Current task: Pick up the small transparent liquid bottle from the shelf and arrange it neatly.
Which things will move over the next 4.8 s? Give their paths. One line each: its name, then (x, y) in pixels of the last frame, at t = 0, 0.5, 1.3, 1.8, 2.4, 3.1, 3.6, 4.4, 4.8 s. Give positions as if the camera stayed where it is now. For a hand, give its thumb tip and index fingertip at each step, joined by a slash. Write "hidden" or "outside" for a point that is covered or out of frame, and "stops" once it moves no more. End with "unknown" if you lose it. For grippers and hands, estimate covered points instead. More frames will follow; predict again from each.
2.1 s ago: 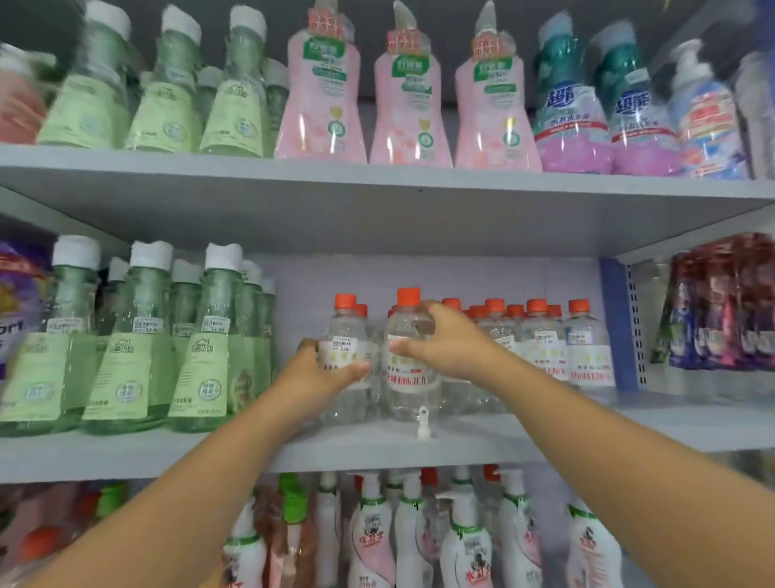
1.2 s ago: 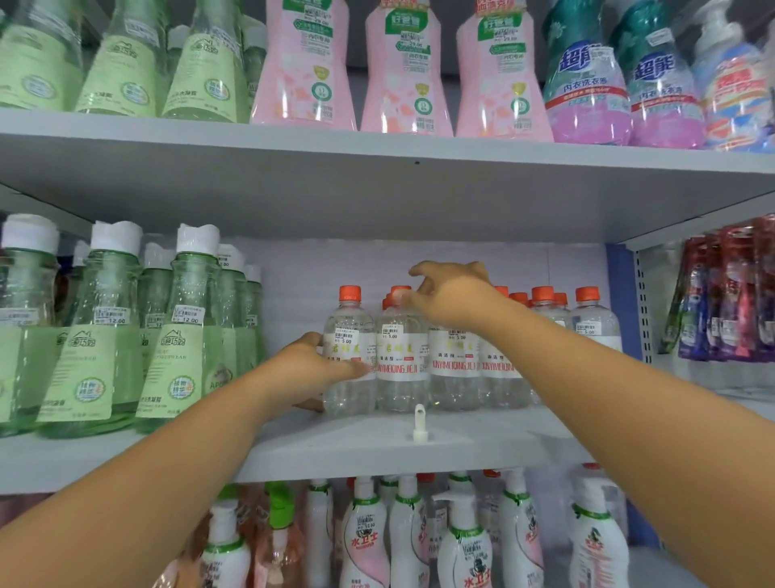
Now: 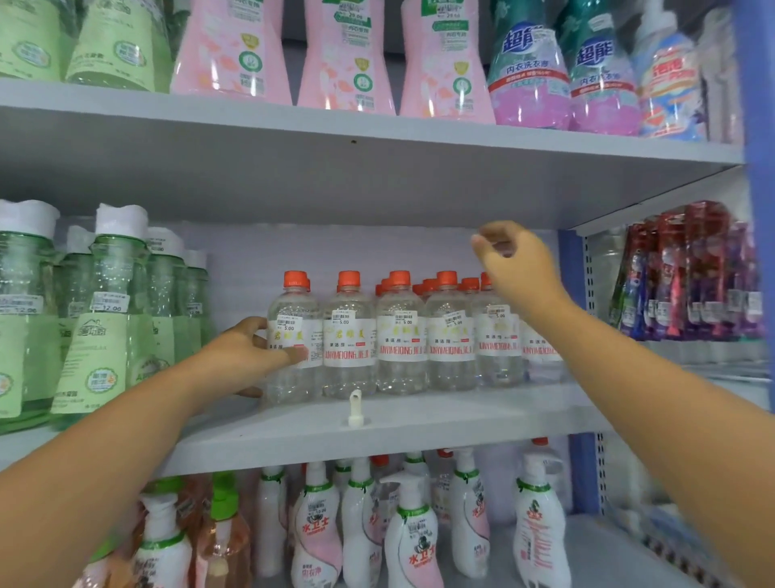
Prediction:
clear bottle with orange cap: hidden hidden (446, 494) (446, 494) (453, 504) (460, 513) (482, 581) (418, 583) (411, 586)
clear bottle with orange cap: hidden hidden hidden (452, 485) (452, 485) (452, 485) (452, 513) (452, 566) (459, 562)
white and pink pump bottle: (413, 539) (413, 539) (413, 539) (350, 567) (311, 565) stops
white and pink pump bottle: (541, 524) (541, 524) (555, 532) (523, 503) (523, 496) stops
white and pink pump bottle: (470, 515) (470, 515) (470, 515) (470, 515) (474, 510) (499, 504) (498, 512) stops
left hand: (305, 348)/(281, 325) (316, 351)/(281, 323) outside/(400, 565) outside/(341, 562) (415, 481)/(406, 454) (422, 470)/(420, 451) (442, 531)/(437, 507) (395, 532)/(396, 517) outside/(382, 549)
right hand: (473, 237)/(477, 233) (528, 331)/(543, 320) (552, 559)/(555, 530) (512, 532)/(514, 516) (463, 532)/(479, 520) (489, 494)/(495, 480) unknown

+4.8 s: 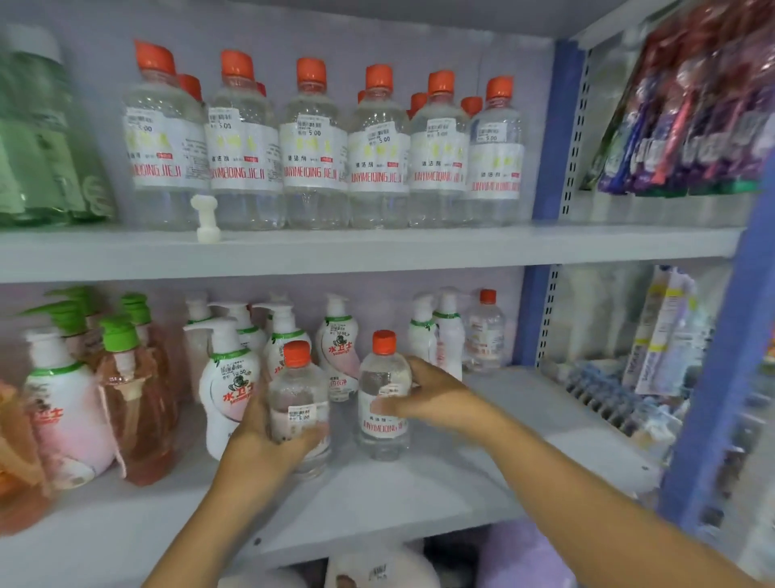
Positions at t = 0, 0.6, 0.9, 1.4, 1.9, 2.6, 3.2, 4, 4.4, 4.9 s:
clear bottle with orange cap: (299, 412) (333, 516) outside (459, 128) (481, 133) (481, 138) (477, 137) (475, 130) stops
clear bottle with orange cap: (384, 398) (449, 425) (542, 129) (528, 148) (514, 150) (525, 149) (528, 145) stops
clear bottle with orange cap: (486, 331) (486, 331) (486, 331) (486, 331) (486, 331) (486, 331) (486, 331) (486, 331) (487, 326) (492, 364)
white and pink pump bottle: (231, 390) (231, 390) (231, 390) (231, 390) (231, 390) (231, 390) (231, 390) (231, 390) (243, 388) (341, 383)
white and pink pump bottle: (248, 337) (248, 337) (248, 337) (248, 337) (248, 337) (248, 337) (248, 337) (248, 337) (248, 337) (246, 362)
left hand: (323, 434)/(294, 384) (360, 520)/(299, 422) (484, 26)/(361, 19) (499, 126)/(451, 145) (515, 178)/(459, 136) (502, 174)/(471, 143) (499, 174)/(469, 140) (321, 407)/(308, 388) (271, 409)/(221, 380) (234, 339)/(225, 337)
right hand: (375, 412)/(373, 380) (480, 491)/(462, 412) (656, 31)/(585, 51) (542, 122)/(548, 130) (524, 183)/(536, 147) (533, 182)/(558, 152) (533, 175)/(552, 140) (509, 354)/(524, 341) (469, 350)/(476, 344) (472, 387)/(482, 371)

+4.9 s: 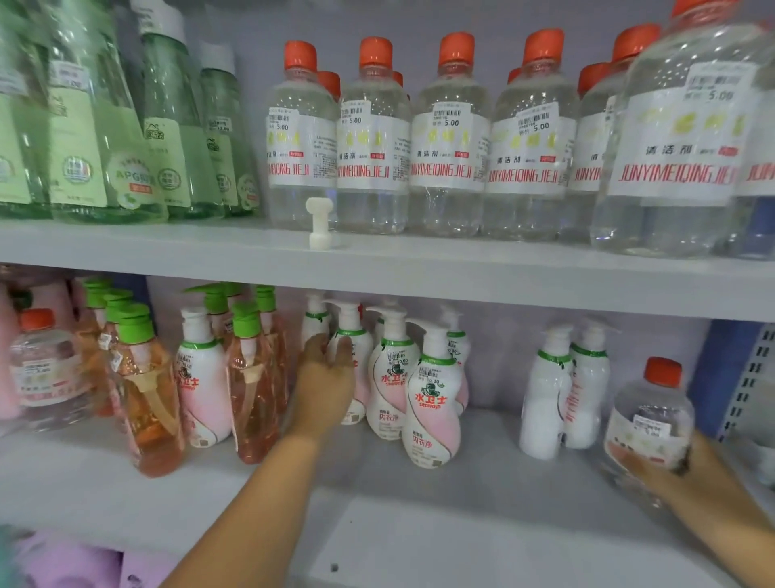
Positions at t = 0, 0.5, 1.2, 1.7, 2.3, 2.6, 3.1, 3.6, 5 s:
clear bottle with orange cap: (649, 430) (622, 444) (591, 462) (547, 494) outside hidden (585, 106) (556, 137) (584, 125)
clear bottle with orange cap: hidden (354, 340) (362, 367) (375, 454) outside hidden (427, 114) (447, 138) (481, 116)
white and pink pump bottle: (351, 364) (395, 371) (404, 374) stops
left hand: (344, 339)/(337, 334) (408, 376)/(387, 361) (381, 340)/(351, 329) (409, 449)/(351, 374) outside/(464, 565) unknown
right hand: (612, 454)/(629, 433) (594, 487)/(602, 431) (564, 506)/(577, 446) (528, 560)/(558, 441) outside/(664, 527) unknown

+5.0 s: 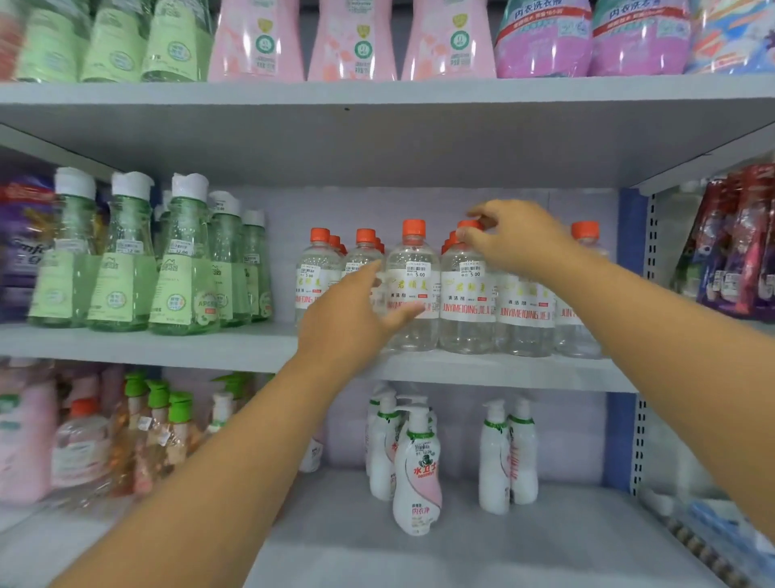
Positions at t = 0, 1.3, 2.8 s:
clear bottle with orange cap: (413, 286) (387, 301) hidden
orange bottle with green pump: hidden (178, 490) (156, 506)
orange bottle with green pump: hidden (266, 468) (235, 449)
left hand: (423, 304)/(383, 266) (146, 525)/(139, 487) (122, 550)/(131, 493)
right hand: (461, 228)/(468, 219) (261, 489)/(256, 466) (205, 471)/(200, 461)

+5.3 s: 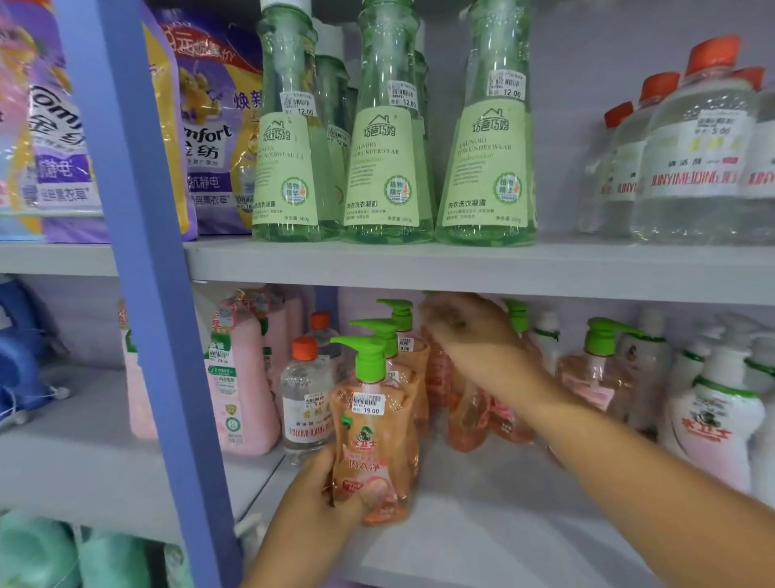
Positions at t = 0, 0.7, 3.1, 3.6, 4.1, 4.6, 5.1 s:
orange bottle with green pump: (374, 436) (372, 417) (388, 413) (386, 414) (389, 414) stops
orange bottle with green pump: (515, 388) (515, 388) (520, 382) (517, 360) (517, 360) (522, 383) (535, 411)
orange bottle with green pump: (467, 394) (462, 384) (472, 402) (462, 392) (457, 397) (451, 407) (451, 407)
left hand: (386, 495)/(372, 442) (396, 465)/(389, 438) (386, 462)/(376, 421) (386, 453)/(385, 416) (390, 450)/(378, 397) (396, 450)/(392, 413) (395, 452)/(389, 416)
right hand: (421, 312)/(415, 311) (460, 365)/(451, 354) (490, 285)/(493, 307) (447, 404)/(494, 355) (457, 391)/(486, 361) (515, 320)/(527, 338) (539, 328)/(550, 350)

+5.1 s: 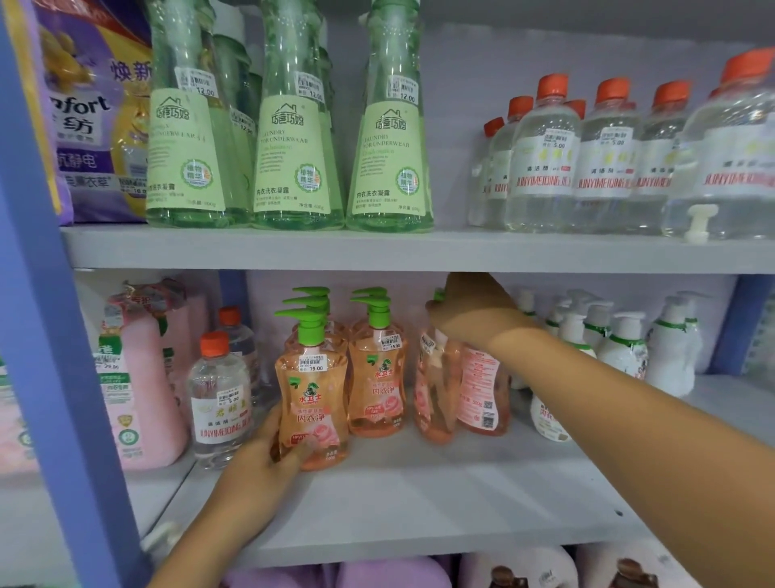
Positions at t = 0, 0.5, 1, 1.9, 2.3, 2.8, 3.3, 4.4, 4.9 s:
orange bottle with green pump: (312, 394) (317, 394) (310, 395) (305, 394) (307, 390) (290, 386) stops
orange bottle with green pump: (482, 382) (482, 382) (482, 382) (482, 382) (479, 370) (426, 416) (298, 431) (297, 406) (302, 397)
orange bottle with green pump: (437, 376) (410, 402) (386, 398) (378, 388) stops
left hand: (314, 433)/(307, 400) (320, 434)/(312, 403) (313, 435)/(308, 400) (305, 432)/(300, 393) (312, 429)/(306, 393) (332, 460)/(325, 435) (310, 467)/(292, 424) (309, 452)/(293, 392) (309, 442)/(297, 383)
right hand: (438, 304)/(448, 322) (409, 324)/(397, 306) (388, 382)/(411, 346) (383, 436)/(391, 394) (487, 362)/(514, 341) (410, 447)/(442, 403) (374, 450)/(374, 411) (385, 427)/(394, 396) (388, 427)/(394, 399)

